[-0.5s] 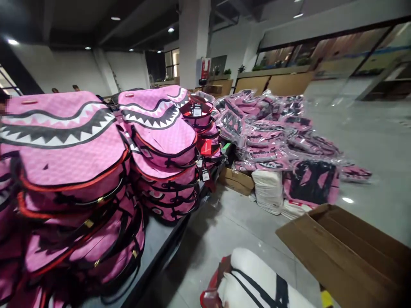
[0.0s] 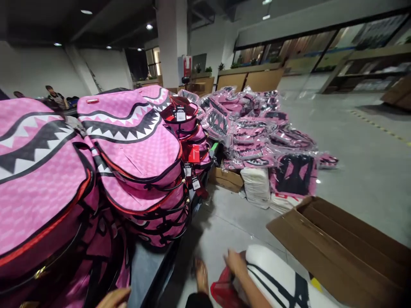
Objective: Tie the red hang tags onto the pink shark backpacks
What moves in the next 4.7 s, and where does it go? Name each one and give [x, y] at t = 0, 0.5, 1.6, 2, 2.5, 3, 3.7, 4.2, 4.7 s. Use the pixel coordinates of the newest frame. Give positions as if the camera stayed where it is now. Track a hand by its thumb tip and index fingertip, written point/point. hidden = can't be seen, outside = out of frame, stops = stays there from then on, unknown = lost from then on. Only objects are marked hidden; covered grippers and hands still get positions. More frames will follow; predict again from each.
bunch of red hang tags: [179, 114] [176, 118] [96, 153] [14, 187] [40, 191] [47, 192] [60, 196] [61, 178] [18, 182]

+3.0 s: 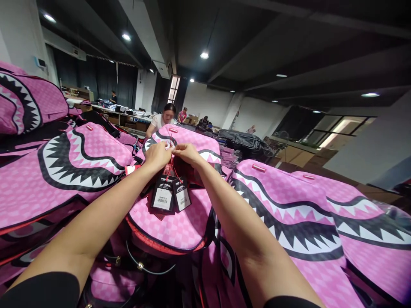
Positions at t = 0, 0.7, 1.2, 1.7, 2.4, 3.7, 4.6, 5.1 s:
bunch of red hang tags: [169, 190] [170, 199] [182, 192] [178, 192] [171, 194] stops
red hang tag with black barcode label: hidden [205, 159] hidden hidden outside outside hidden hidden
left hand: [172, 150]/[168, 151] [177, 151]/[174, 155] [172, 150]/[170, 155] [193, 178]/[179, 164] outside outside outside outside
right hand: [172, 152]/[175, 155] [227, 134]/[225, 137] unknown

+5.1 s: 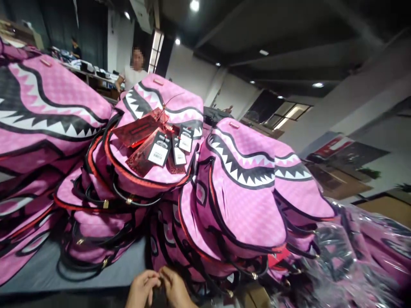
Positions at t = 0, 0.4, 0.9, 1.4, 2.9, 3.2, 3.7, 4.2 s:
right hand: [161, 273]/[159, 284] [163, 280]/[157, 280] [163, 286]/[160, 290] [159, 283]/[157, 285] [160, 277]/[159, 274] [159, 277]/[157, 274] [160, 276]/[157, 272] [158, 271]/[156, 270]

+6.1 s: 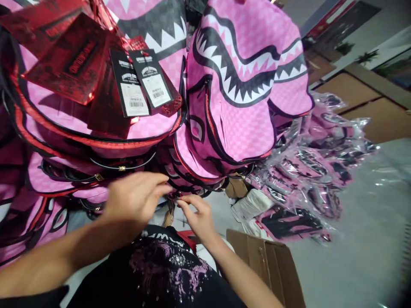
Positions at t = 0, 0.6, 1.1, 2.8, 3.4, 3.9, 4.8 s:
red hang tag with black barcode label: [172, 204] [166, 215] [165, 205] [167, 207] [163, 205] [162, 195] [164, 195]
left hand: [162, 185]/[163, 177] [166, 198]/[171, 199] [164, 190]/[168, 190] [173, 178]/[173, 180] [170, 181]/[171, 180] [168, 181]/[170, 182] [158, 184]/[163, 176]
right hand: [180, 201]/[178, 204] [171, 205]/[169, 200] [183, 193]/[183, 193] [195, 189]/[195, 191] [192, 190]/[192, 193] [172, 176]/[169, 181] [170, 187]/[170, 186]

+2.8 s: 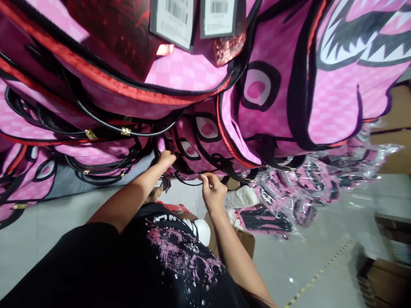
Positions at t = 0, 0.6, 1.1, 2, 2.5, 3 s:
red hang tag with black barcode label: [164, 182] [160, 180] [162, 171] [165, 171] [167, 175] [166, 169]
left hand: [178, 155]/[176, 156] [174, 157]/[174, 156] [172, 157]/[174, 158] [160, 158]/[168, 150] [165, 156]/[170, 158] [168, 157]/[171, 160]
right hand: [203, 174]/[201, 176] [199, 174]/[196, 176] [178, 152]/[173, 157] [173, 164]/[173, 163] [171, 157]/[173, 159] [173, 153]/[176, 158]

